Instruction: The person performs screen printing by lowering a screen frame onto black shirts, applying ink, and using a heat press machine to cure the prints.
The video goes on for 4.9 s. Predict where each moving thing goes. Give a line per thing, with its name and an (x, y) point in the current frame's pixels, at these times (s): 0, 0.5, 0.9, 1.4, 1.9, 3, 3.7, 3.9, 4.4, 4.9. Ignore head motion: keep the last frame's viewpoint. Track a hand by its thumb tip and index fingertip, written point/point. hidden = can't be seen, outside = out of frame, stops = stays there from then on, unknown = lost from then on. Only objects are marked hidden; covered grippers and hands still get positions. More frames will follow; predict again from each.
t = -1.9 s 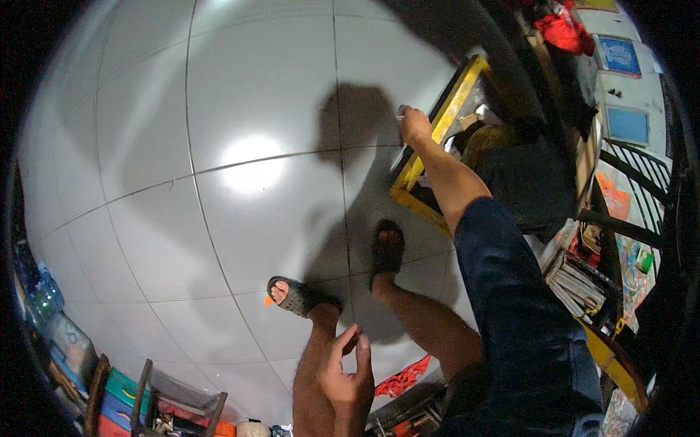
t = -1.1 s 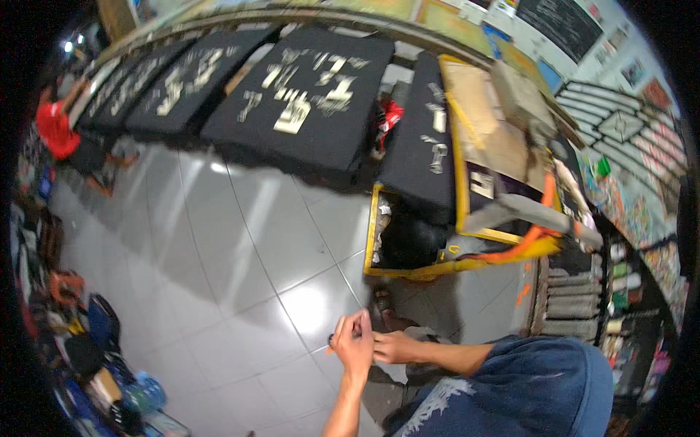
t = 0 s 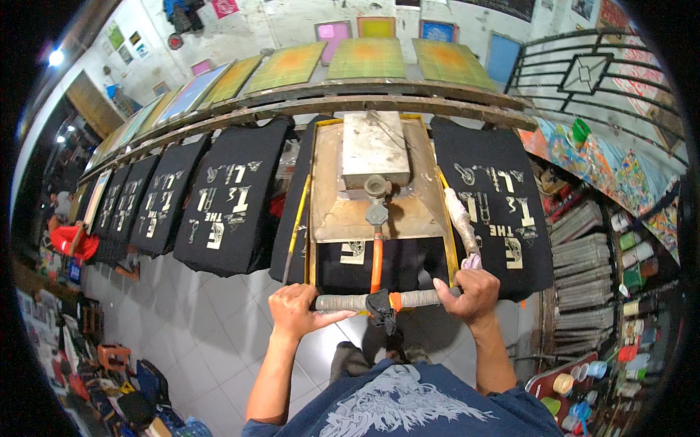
yellow-framed heat curing machine: (374, 205) (356, 207) (355, 204) (358, 218) (323, 210) (358, 188) (335, 201) (326, 203) (314, 208) (313, 204)
left hand: (350, 308)/(306, 309) (316, 302)/(275, 292) (317, 297)/(273, 291) (328, 326)/(287, 322) (278, 304)/(238, 296) (287, 282)/(253, 274) (249, 269)/(240, 276) (244, 269)/(237, 278) (239, 267)/(232, 279) (238, 265)/(231, 278)
right hand: (435, 281)/(461, 290) (411, 285)/(432, 302) (412, 281)/(432, 296) (424, 289)/(442, 300) (364, 285)/(385, 297) (398, 259)/(407, 270) (347, 293)/(368, 286) (337, 297)/(366, 290) (335, 302)/(363, 291) (333, 298)/(360, 287)

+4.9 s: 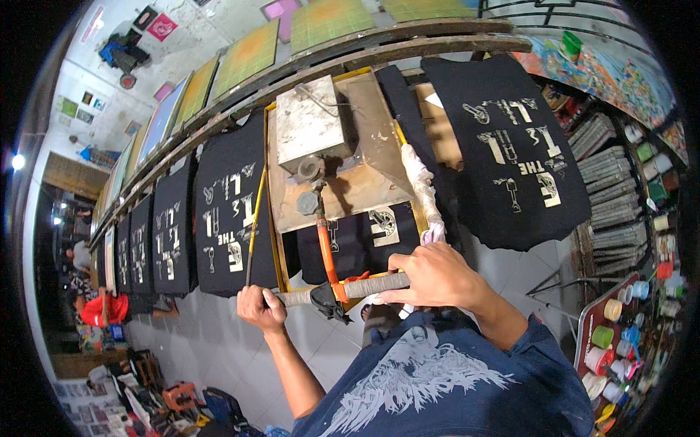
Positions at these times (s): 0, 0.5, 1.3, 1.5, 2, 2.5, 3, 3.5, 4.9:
yellow-framed heat curing machine: (323, 186) (328, 181) (327, 181) (328, 182) (331, 175) (331, 177) (383, 209) (506, 246) (528, 213)
left hand: (266, 287)/(264, 302) (272, 281)/(269, 296) (263, 284)/(262, 302) (266, 283)/(263, 301) (263, 282)/(262, 300) (266, 274)/(261, 295) (301, 285)/(288, 300) (414, 251)/(388, 254) (494, 233)/(474, 234)
right hand: (379, 298)/(403, 273) (450, 225)/(453, 221) (505, 173)/(537, 163) (465, 161)/(485, 131) (504, 153)/(511, 144) (375, 307)/(401, 265) (383, 338)/(426, 324) (450, 342)/(484, 357) (565, 226)/(578, 223)

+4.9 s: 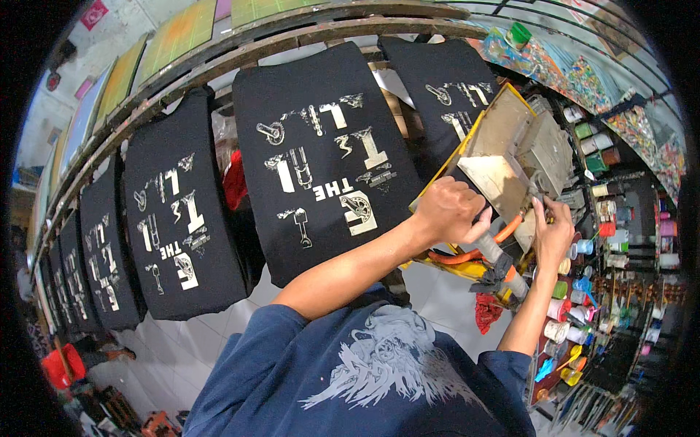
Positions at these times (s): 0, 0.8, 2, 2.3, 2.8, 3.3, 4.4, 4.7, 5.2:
yellow-framed heat curing machine: (509, 191) (508, 185) (505, 177) (508, 176) stops
right hand: (537, 201)/(547, 198) (539, 204)/(548, 200) (544, 202)/(555, 189) (543, 204)/(555, 193) (543, 204)/(555, 193) (542, 205)/(556, 193) (540, 204)/(555, 193) (540, 204)/(555, 194) (558, 208)/(569, 200)

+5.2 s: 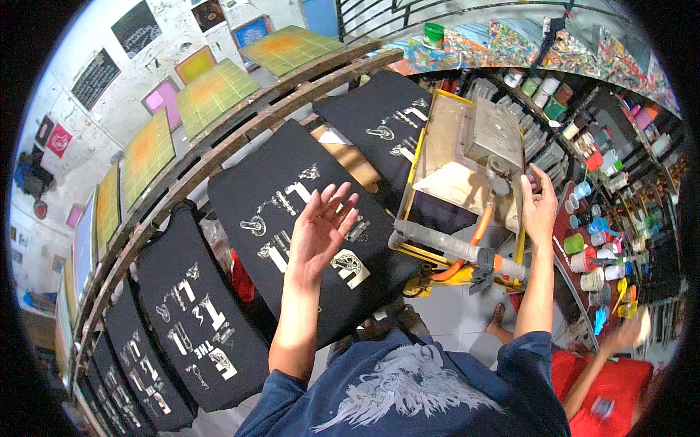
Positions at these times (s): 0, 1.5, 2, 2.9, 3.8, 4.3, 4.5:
yellow-framed heat curing machine: (468, 180) (466, 161) (462, 143) (458, 141) (347, 123) (293, 107) (286, 111)
left hand: (313, 192)/(335, 187) (457, 236)/(424, 220) (474, 202)/(441, 198) (433, 182)/(417, 199) (330, 135)/(313, 141) (297, 144)/(275, 146) (284, 149)/(263, 150)
right hand: (523, 179)/(530, 165) (516, 215)/(528, 221) (518, 178)/(530, 183) (529, 192)/(536, 182) (397, 211)/(396, 211) stops

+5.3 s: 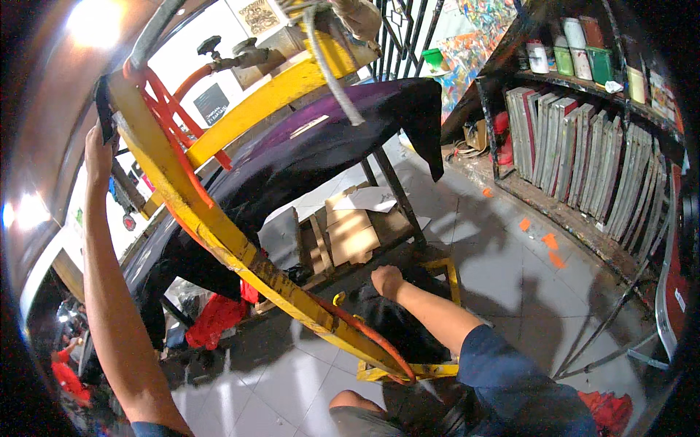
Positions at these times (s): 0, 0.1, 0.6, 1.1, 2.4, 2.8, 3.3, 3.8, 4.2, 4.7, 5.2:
yellow-framed heat curing machine: (241, 120) (245, 116) (284, 143) (252, 79) (226, 62) (229, 58) (224, 64) (184, 118) (198, 101) stops
left hand: (108, 128)/(111, 125) (110, 125)/(112, 106) (113, 145)/(114, 116) (137, 154)/(129, 178) (141, 142)/(114, 168) (137, 144)/(112, 168) (117, 172)/(95, 212) (80, 242)/(63, 278) (108, 201)/(86, 228) (120, 181)/(101, 206) (119, 182)/(101, 203)
right hand: (377, 282)/(378, 281) (375, 285)/(376, 283) (385, 272)/(399, 261) (184, 21)/outside outside (257, 25)/outside (232, 33)/outside (152, 88)/(167, 53) (201, 78)/(220, 54) (225, 77)/(240, 54) (231, 67)/(245, 46)

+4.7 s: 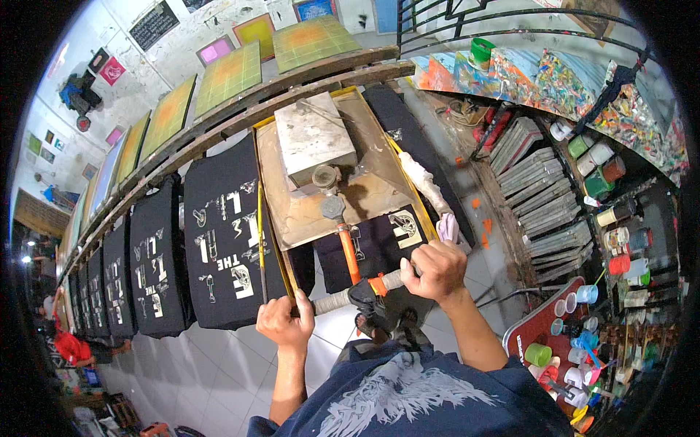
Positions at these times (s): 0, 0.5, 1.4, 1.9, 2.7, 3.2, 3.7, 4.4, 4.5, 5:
yellow-framed heat curing machine: (337, 197) (334, 195) (342, 196) (341, 194) (342, 196) (338, 199) (327, 233) (336, 282) (332, 281) (318, 263)
left hand: (297, 291)/(294, 314) (301, 294)/(298, 315) (310, 282)/(299, 308) (288, 288)/(288, 316) (286, 291)/(286, 318) (313, 288)/(296, 311) (333, 330)/(303, 333) (266, 319)/(253, 317) (258, 308)/(247, 306) (239, 278)/(227, 280)
right hand: (404, 261)/(422, 267) (410, 261)/(427, 269) (383, 281)/(411, 272) (389, 300)/(406, 270) (387, 301)/(405, 272) (378, 279)/(408, 263) (401, 291)/(421, 298) (328, 382)/(353, 382) (313, 380)/(339, 374) (281, 369)/(300, 359)

